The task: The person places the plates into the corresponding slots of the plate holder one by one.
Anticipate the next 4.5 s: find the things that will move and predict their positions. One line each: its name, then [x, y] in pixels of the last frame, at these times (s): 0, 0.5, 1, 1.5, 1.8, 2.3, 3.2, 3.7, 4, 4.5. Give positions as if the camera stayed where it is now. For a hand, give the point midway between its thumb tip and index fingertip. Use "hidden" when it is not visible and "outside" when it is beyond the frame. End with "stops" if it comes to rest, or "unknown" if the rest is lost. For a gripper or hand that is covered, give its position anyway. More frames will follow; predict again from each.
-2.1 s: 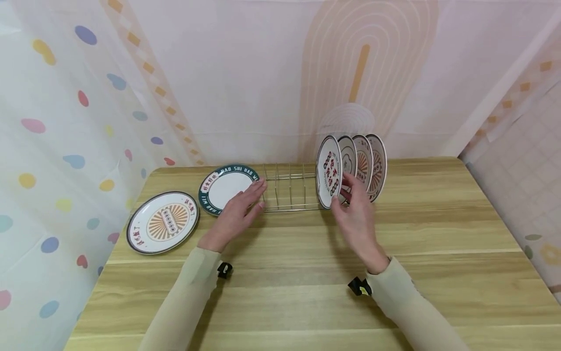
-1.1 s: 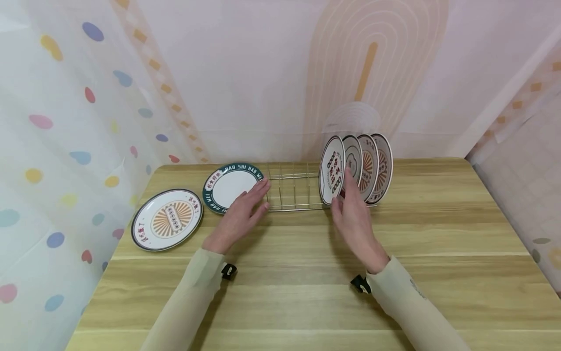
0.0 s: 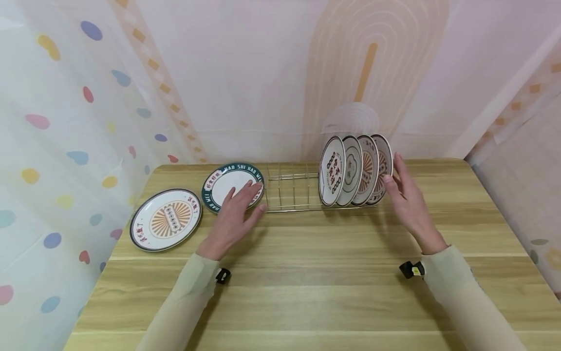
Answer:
white plate with orange sunburst: [166, 219] [166, 219] [166, 219] [166, 219] [166, 218] [163, 217] [173, 210] [183, 202] [198, 192] [233, 180]
left hand: [251, 195] [224, 204] [197, 217] [179, 225] [177, 229] [167, 231] [153, 226] [159, 217] [173, 209] [203, 198]

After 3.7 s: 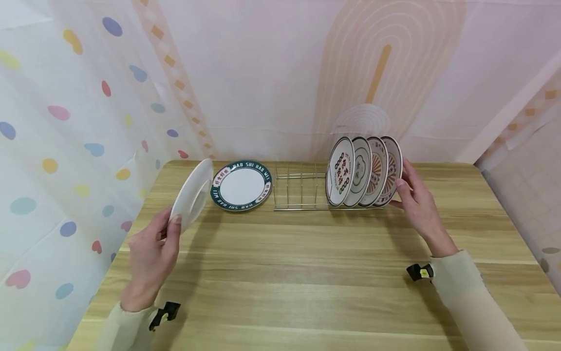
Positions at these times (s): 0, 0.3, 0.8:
white plate with orange sunburst: [192, 197] [207, 188] [241, 177]
left hand: [168, 211] [182, 204] [212, 194]

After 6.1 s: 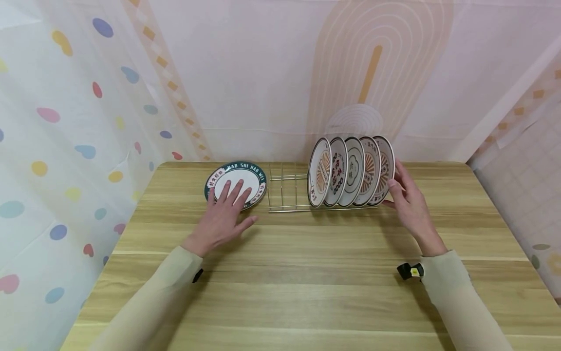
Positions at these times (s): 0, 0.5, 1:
left hand: [241, 203] [233, 205] [225, 208]

